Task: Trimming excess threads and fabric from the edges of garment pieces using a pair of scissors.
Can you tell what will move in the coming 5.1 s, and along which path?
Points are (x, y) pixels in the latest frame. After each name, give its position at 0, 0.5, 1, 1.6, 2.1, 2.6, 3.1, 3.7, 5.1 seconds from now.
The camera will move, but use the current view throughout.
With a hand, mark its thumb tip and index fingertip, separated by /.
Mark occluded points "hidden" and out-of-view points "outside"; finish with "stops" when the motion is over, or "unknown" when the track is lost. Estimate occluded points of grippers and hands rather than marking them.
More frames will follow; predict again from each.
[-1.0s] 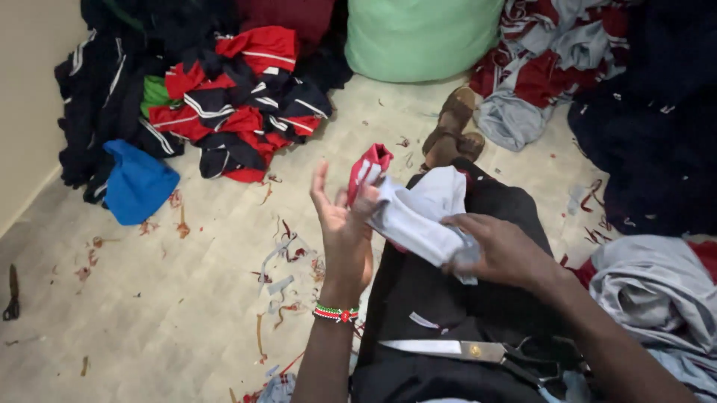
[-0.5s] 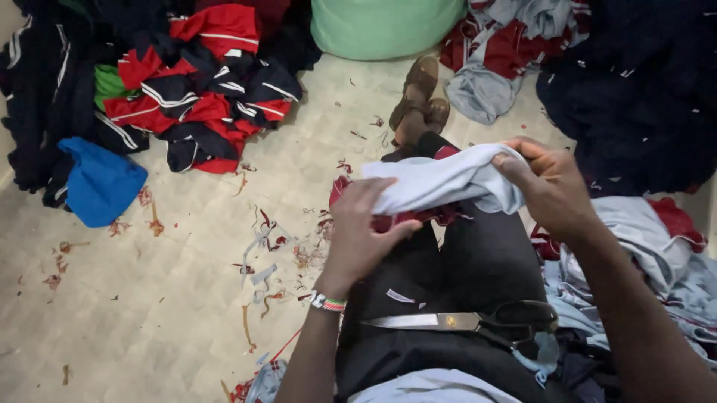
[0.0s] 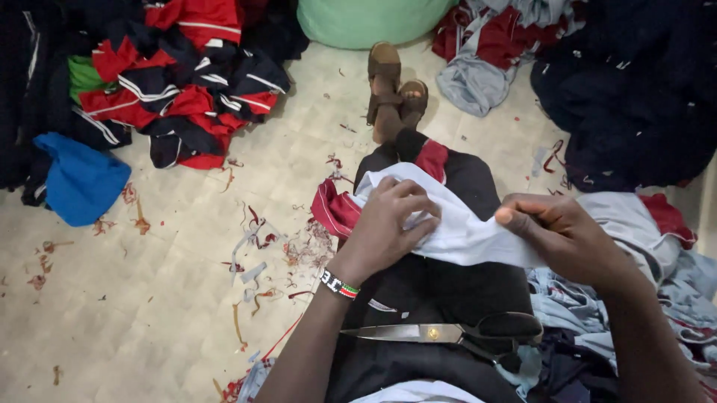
white shirt with red sleeves: (431, 218) (425, 209) (489, 226) (487, 163) (433, 165) (510, 206) (411, 209) (408, 220) (266, 226)
left hand: (440, 233)/(438, 215) (387, 169)/(389, 166) (598, 363)/(616, 350) (534, 347)/(533, 333) (535, 349)/(533, 336) (478, 376)/(477, 359) (273, 214)/(284, 203) (384, 227)/(380, 216) (308, 248)/(320, 197)
right hand: (505, 218)/(503, 240) (503, 183)/(504, 178) (415, 215)/(398, 203) (454, 226)/(443, 223) (459, 246)/(452, 245) (442, 217)/(439, 223) (549, 194)/(531, 178) (443, 215)/(436, 203) (297, 354)/(271, 337)

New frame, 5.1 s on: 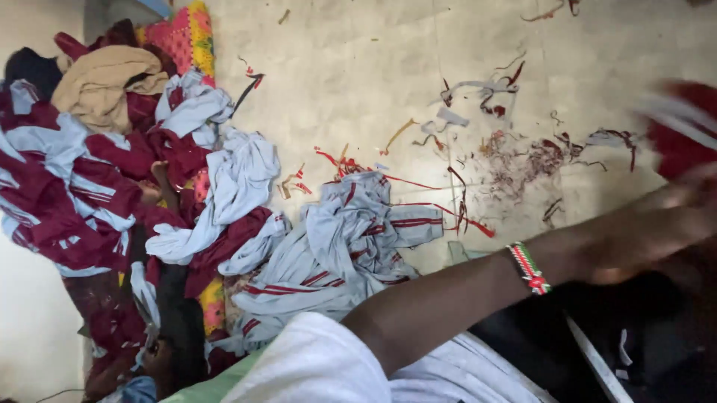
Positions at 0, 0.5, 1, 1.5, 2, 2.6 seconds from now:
white shirt with red sleeves: (683, 129) (463, 220) outside hidden hidden hidden
left hand: outside (445, 221)/(457, 205) outside outside outside outside
right hand: (604, 268)/(591, 221) (572, 331)/(583, 320) unknown

